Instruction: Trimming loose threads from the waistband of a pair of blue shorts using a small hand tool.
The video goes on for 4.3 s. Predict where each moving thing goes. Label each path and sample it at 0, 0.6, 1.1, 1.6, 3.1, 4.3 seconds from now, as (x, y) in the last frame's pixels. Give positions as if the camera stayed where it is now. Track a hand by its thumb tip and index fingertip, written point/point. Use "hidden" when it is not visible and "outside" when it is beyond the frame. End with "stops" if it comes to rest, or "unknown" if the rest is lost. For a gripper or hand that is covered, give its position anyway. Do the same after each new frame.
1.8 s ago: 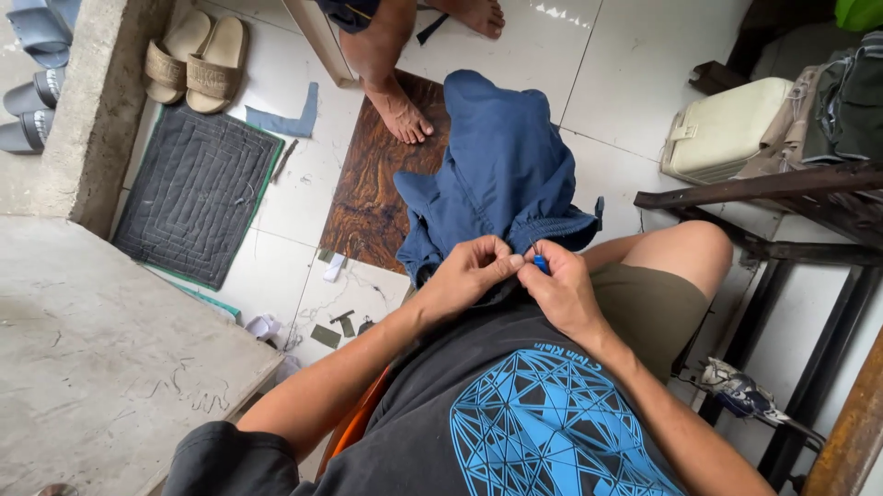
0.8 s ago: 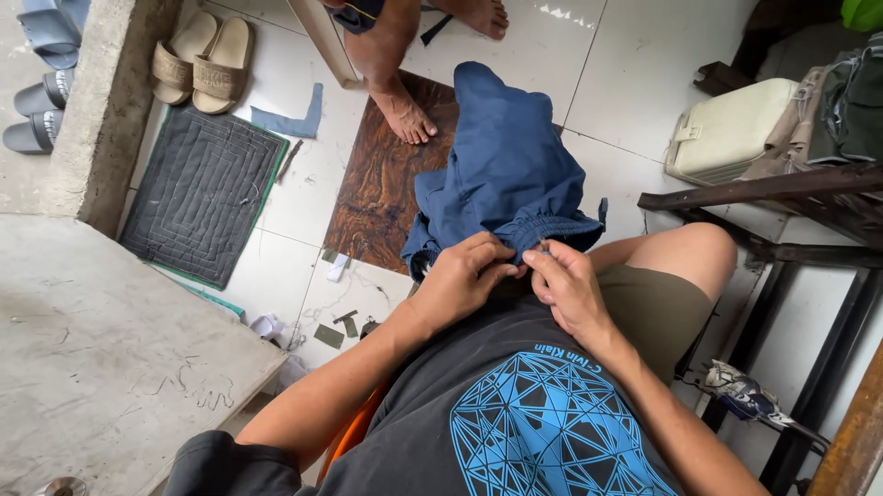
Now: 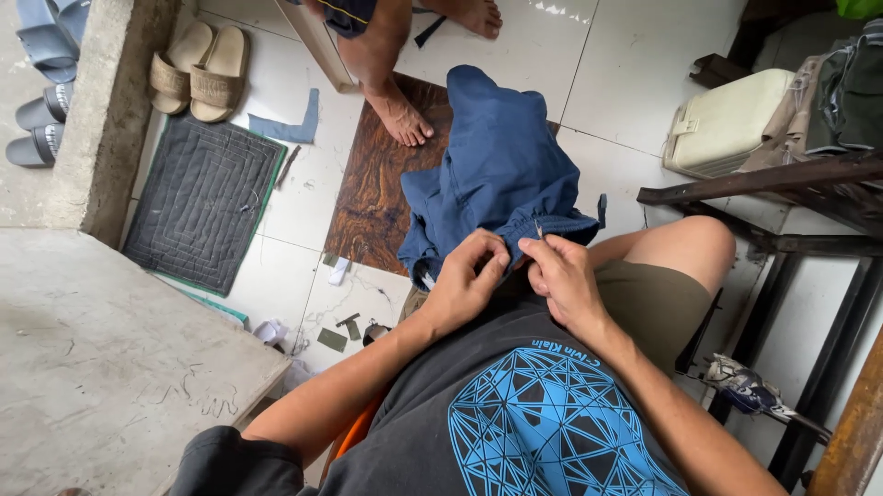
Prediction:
blue shorts: (497, 171) (502, 173) (501, 174) (448, 172) (499, 165) (501, 165)
blue-handled seam ripper: (539, 234) (534, 254) (543, 244) hidden hidden (596, 205)
left hand: (505, 255)/(506, 260) (503, 257)/(497, 260) (504, 238)/(499, 237) (524, 211)/(518, 196) (503, 220)/(515, 214) (506, 217)/(515, 217)
right hand: (519, 240)/(533, 263) (507, 249)/(520, 272) (515, 233)/(516, 259) (540, 179)/(549, 206) (558, 220)/(547, 203) (582, 208)/(576, 208)

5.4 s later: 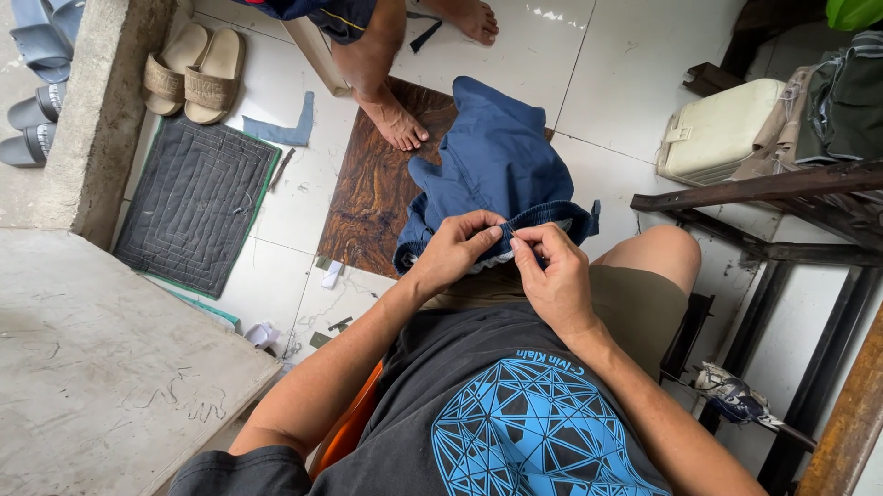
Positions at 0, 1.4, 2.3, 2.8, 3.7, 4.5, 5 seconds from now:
blue-handled seam ripper: (533, 248) (534, 239) (551, 236) (545, 226) (533, 247) (530, 245) (523, 230)
right hand: (519, 239)/(517, 235) (524, 230)/(521, 229) (534, 221)/(527, 217) (534, 217)/(529, 215) (520, 241)/(516, 233) (517, 238)/(515, 230) (517, 225)/(506, 208)

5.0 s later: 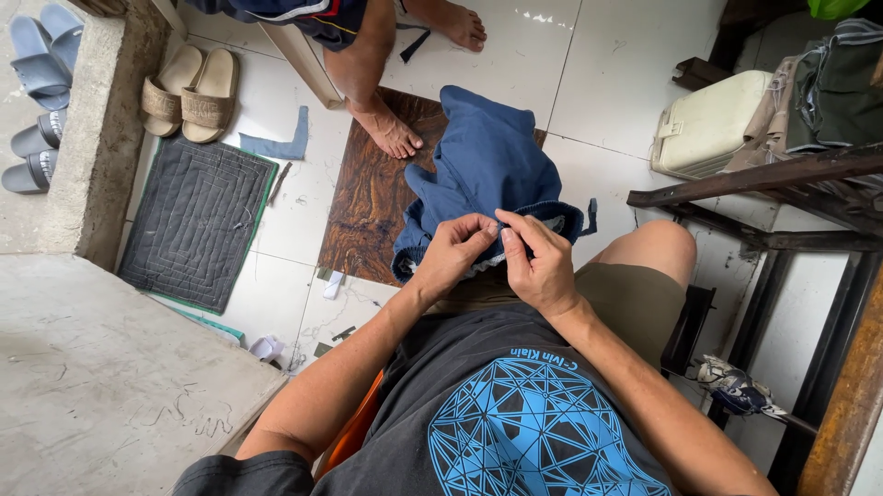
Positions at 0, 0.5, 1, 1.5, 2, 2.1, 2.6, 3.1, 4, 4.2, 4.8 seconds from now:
blue shorts: (487, 171) (485, 170) (487, 171) (487, 175) (490, 175) (488, 174) (487, 173) (487, 174) (489, 173) (486, 169) (469, 172)
blue-handled seam ripper: (513, 231) (536, 237) (534, 237) (551, 240) (530, 241) (530, 240) (528, 242) (545, 236) (523, 242) (565, 223) (531, 240)
left hand: (498, 227)/(500, 239) (492, 229)/(498, 235) (494, 236)/(499, 241) (488, 239)/(493, 243) (490, 238)/(495, 244) (490, 240)/(495, 246) (492, 243)/(497, 247) (493, 240)/(497, 246) (493, 240)/(498, 239) (473, 219)/(483, 224) (477, 230)/(481, 238)
right hand: (507, 226)/(495, 210) (517, 225)/(512, 221) (519, 233)/(521, 239) (528, 230)/(525, 236) (513, 233)/(510, 239) (515, 231)/(514, 234) (501, 237)/(507, 246) (531, 221)/(529, 233) (508, 233)/(513, 244) (526, 218)/(538, 191) (525, 174)/(528, 173)

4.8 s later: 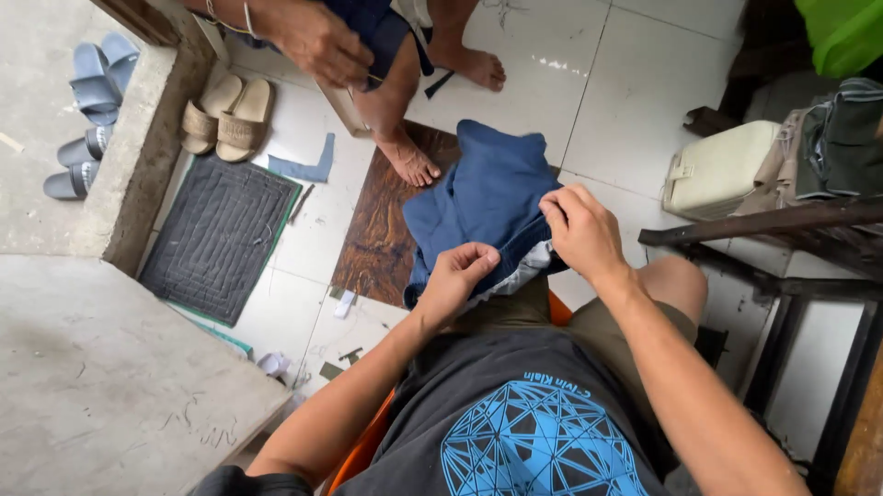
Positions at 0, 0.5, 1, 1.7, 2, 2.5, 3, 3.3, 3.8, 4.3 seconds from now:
blue shorts: (490, 200) (490, 208) (498, 205) (497, 205) (498, 205) (497, 205) (496, 206) (496, 206) (505, 204) (516, 202)
blue-handled seam ripper: (547, 266) (520, 277) (526, 278) (525, 281) (529, 281) (545, 279) (544, 280) (575, 261) (815, 276) hidden
left hand: (495, 254)/(499, 263) (493, 265)/(499, 266) (494, 264)/(500, 265) (496, 260)/(501, 266) (497, 260)/(502, 265) (501, 262)/(506, 267) (505, 267)/(512, 272) (498, 262)/(505, 267) (456, 243)/(459, 253) (496, 227)/(494, 213)
right hand: (543, 204)/(545, 204) (514, 276)/(511, 269) (517, 276)/(510, 269) (518, 278)/(512, 273) (518, 276)/(514, 272) (522, 266)/(520, 259) (527, 274)/(524, 277) (547, 262)/(546, 268) (822, 246)/(826, 255) (796, 269)/(812, 251)

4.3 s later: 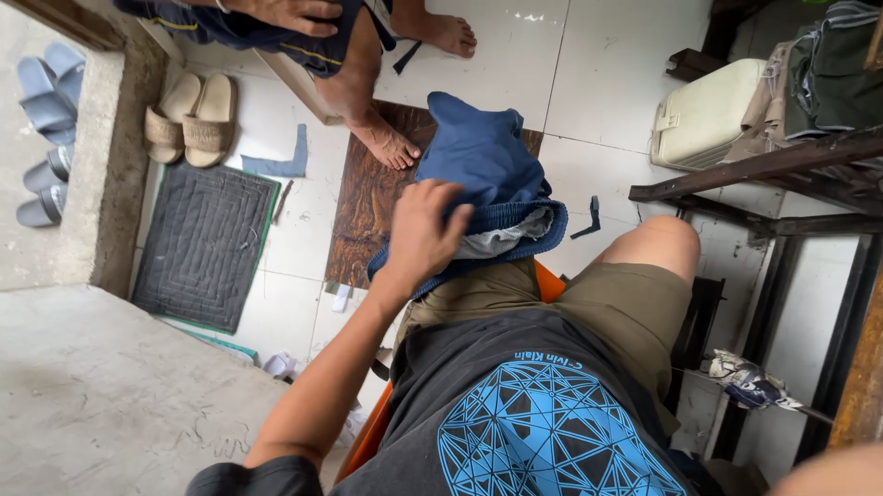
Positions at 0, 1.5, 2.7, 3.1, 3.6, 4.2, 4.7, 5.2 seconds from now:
blue shorts: (486, 179) outside (468, 155) (469, 157) (483, 154) (522, 149) (517, 208) (514, 225)
blue-handled seam ripper: hidden outside (531, 237) (529, 240) (555, 209) (604, 191) (517, 269) (565, 282)
left hand: (468, 208)/(465, 194) outside (478, 232)/(475, 229) (481, 230)/(475, 233) (432, 151)/(435, 150) (518, 229)/(502, 222) (453, 259)/(455, 260) (455, 219)/(458, 222)
right hand: (778, 218)/(793, 197) outside (490, 232)/(491, 243) (491, 231)/(490, 238) (520, 203)/(523, 207) (542, 206)/(547, 222) (482, 272)/(484, 266) (534, 266)/(528, 266)

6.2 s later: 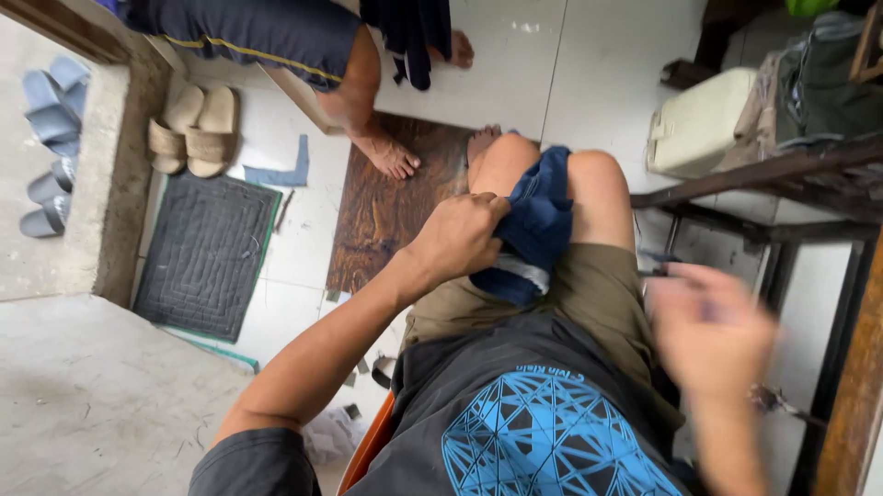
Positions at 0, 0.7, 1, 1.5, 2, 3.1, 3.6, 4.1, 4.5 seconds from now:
blue shorts: (533, 227) (475, 103) (461, 203) (452, 208) (466, 196) (466, 196) (466, 196) (466, 196) (472, 177)
blue-handled seam ripper: (706, 309) (805, 42) (622, 166) hidden hidden (597, 242) (742, 338) hidden hidden
left hand: (491, 244)/(495, 222) (407, 303)/(421, 300) (488, 302)/(461, 304) (436, 294)/(422, 300) (375, 247)/(376, 267) (411, 163)/(415, 177) (230, 175)/(235, 197) (224, 235)/(235, 244) (480, 226)/(472, 217)
right hand: (669, 289)/(682, 272) (712, 13)/outside (603, 164)/(607, 148) unknown

